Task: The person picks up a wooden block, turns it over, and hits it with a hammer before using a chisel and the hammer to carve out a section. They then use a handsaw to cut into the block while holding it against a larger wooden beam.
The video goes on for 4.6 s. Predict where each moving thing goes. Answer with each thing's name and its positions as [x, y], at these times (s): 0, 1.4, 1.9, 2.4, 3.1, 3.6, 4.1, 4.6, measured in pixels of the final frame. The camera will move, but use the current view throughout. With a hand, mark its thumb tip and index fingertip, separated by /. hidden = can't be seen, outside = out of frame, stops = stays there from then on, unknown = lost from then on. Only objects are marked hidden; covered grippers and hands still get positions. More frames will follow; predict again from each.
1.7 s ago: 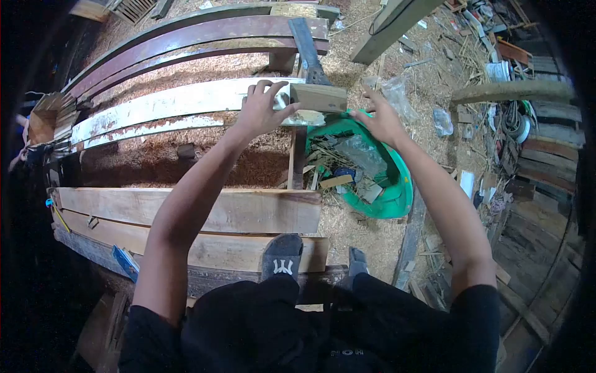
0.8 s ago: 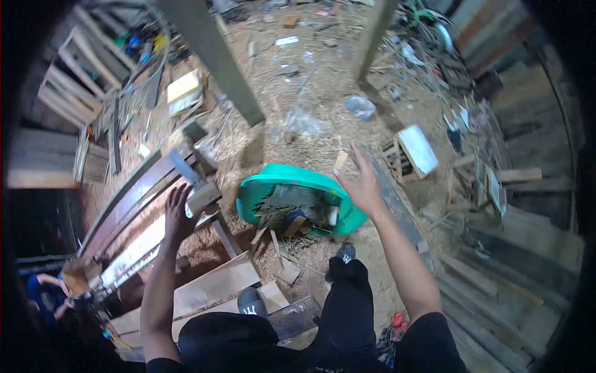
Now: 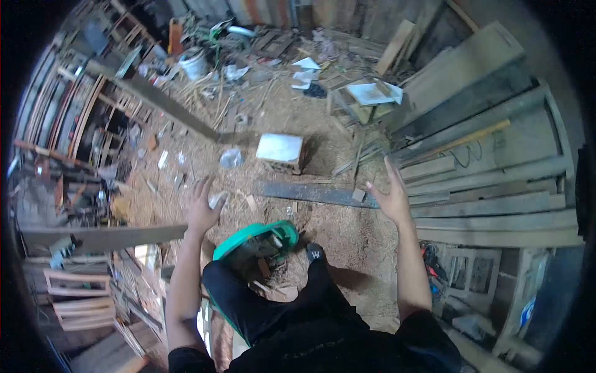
left hand: [222, 197]/[212, 177] [266, 79]/[261, 64] [290, 39]/[287, 30] [313, 25]/[312, 17] [325, 33]/[329, 27] [327, 66]/[332, 63] [339, 93]/[343, 88] [335, 89]/[337, 88]
right hand: [371, 183]/[388, 156] [390, 88]/[405, 79] [389, 55]/[400, 50] [395, 50]/[407, 47] [363, 49]/[379, 51] [348, 77]/[362, 78] [344, 100]/[352, 103] [342, 100]/[346, 104]

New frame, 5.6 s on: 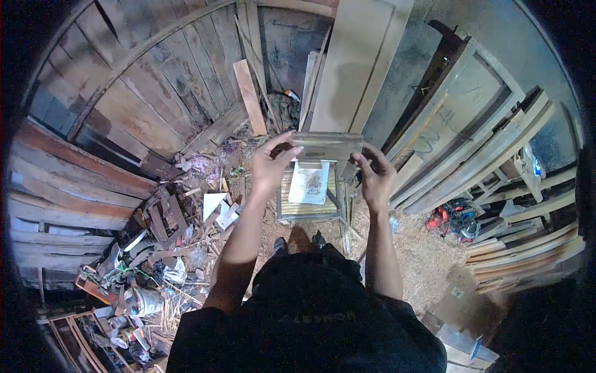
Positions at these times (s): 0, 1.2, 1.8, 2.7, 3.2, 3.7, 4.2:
dark wooden block with slot: [327, 147] [354, 137] [352, 141] [351, 149] [351, 147] [352, 144] [351, 142]
left hand: [298, 150]/[292, 134] [321, 135]/[314, 113] [321, 142]/[314, 118] [320, 152]/[314, 131] [318, 150]/[314, 129] [320, 145]/[315, 125] [319, 145]/[315, 124]
right hand: [357, 156]/[360, 148] [386, 152]/[392, 141] [383, 155]/[387, 143] [383, 160]/[387, 149] [383, 159]/[387, 147] stops

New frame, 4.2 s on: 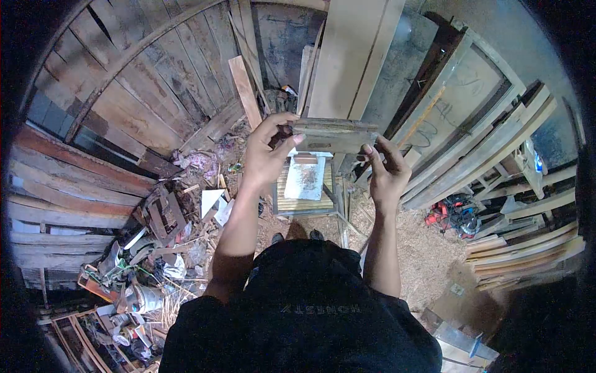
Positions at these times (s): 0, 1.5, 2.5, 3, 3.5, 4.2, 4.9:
dark wooden block with slot: [334, 136] [325, 142] [326, 143] [332, 143] [334, 142] [320, 150] [306, 171]
left hand: [300, 140]/[296, 118] [290, 131]/[291, 131] [306, 150]/[305, 133] [305, 142]/[303, 129] [304, 138]/[306, 130] [296, 155]/[285, 122] [283, 186]/[277, 147]
right hand: [368, 149]/[373, 139] [365, 146]/[365, 138] [365, 145]/[361, 135] [369, 146]/[365, 141] [370, 147]/[367, 139] [345, 176]/[363, 139] [334, 197]/[348, 160]

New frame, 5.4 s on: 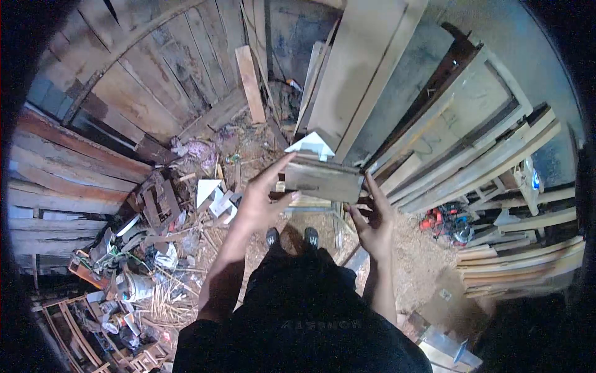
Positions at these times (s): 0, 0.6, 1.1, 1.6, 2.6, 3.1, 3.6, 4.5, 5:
dark wooden block with slot: [323, 179] [331, 137] [334, 91] [336, 128] [432, 268] [444, 321] [439, 334] [434, 247] [394, 188]
left hand: [296, 196]/[291, 155] [299, 149]/[289, 111] [293, 102]/[287, 75] [294, 133]/[287, 106] [419, 224]/[422, 219] [461, 278]/[460, 277] [447, 315]/[451, 314] [429, 232]/[429, 230] [380, 181]/[381, 178]
right hand: [348, 207]/[367, 173] [365, 156]/[379, 130] [377, 112]/[384, 94] [376, 147]/[383, 129] [435, 291]/[440, 285] [439, 339]/[440, 337] [428, 349]/[428, 349] [437, 296]/[439, 291] [435, 223]/[433, 217]

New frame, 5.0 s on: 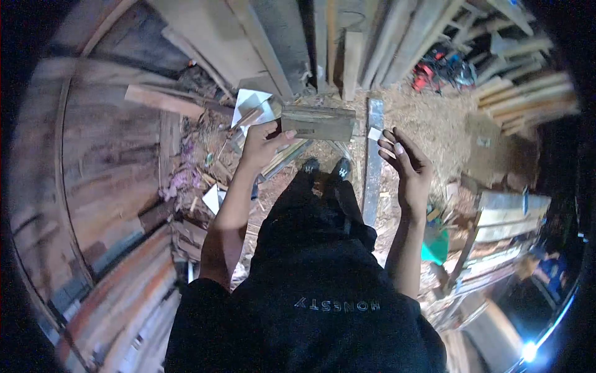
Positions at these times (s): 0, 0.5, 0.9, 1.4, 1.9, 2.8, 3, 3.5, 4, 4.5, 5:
dark wooden block with slot: [318, 123] [261, 132] [253, 146] [265, 141] [266, 143] [259, 150] [246, 150] [238, 128] [329, 118] [473, 166] [523, 206]
ball-peen hammer: [292, 131] [292, 131] [292, 131] [290, 127] [288, 130] [306, 129] [306, 127] [342, 113] [415, 145] [484, 202] [510, 252]
left hand: [293, 133]/[294, 124] [243, 149]/[245, 142] [243, 161]/[230, 153] [259, 151]/[250, 145] [258, 151]/[251, 147] [251, 162]/[241, 154] [239, 164]/[228, 154] [220, 144]/[207, 123] [303, 126]/[298, 94] [466, 163]/[470, 137] [524, 198]/[530, 183]
right hand: [399, 145]/[395, 130] [303, 114]/[301, 101] [296, 109]/[293, 103] [288, 129]/[284, 122] [283, 133]/[280, 123] [310, 141]/[308, 129] [314, 145]/[312, 132] [343, 148]/[352, 131] [409, 179]/[419, 167] [478, 224]/[483, 220] [507, 263]/[510, 262]

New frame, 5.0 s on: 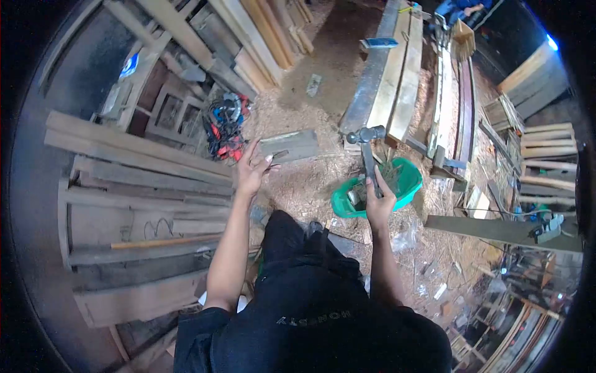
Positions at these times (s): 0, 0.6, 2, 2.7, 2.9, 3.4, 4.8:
dark wooden block with slot: [289, 147] [354, 88] [403, 120] stops
ball-peen hammer: [369, 157] [394, 117] [410, 142] [401, 140] stops
left hand: [268, 157]/[256, 136] [340, 83]/[341, 69] [398, 112]/[403, 107] [404, 109]/[401, 109] [404, 109]/[401, 110] [403, 109]/[402, 109] [399, 116]/[410, 113]
right hand: [370, 180]/[377, 167] [387, 133]/[397, 130] [403, 146]/[409, 148] [396, 142]/[401, 144] stops

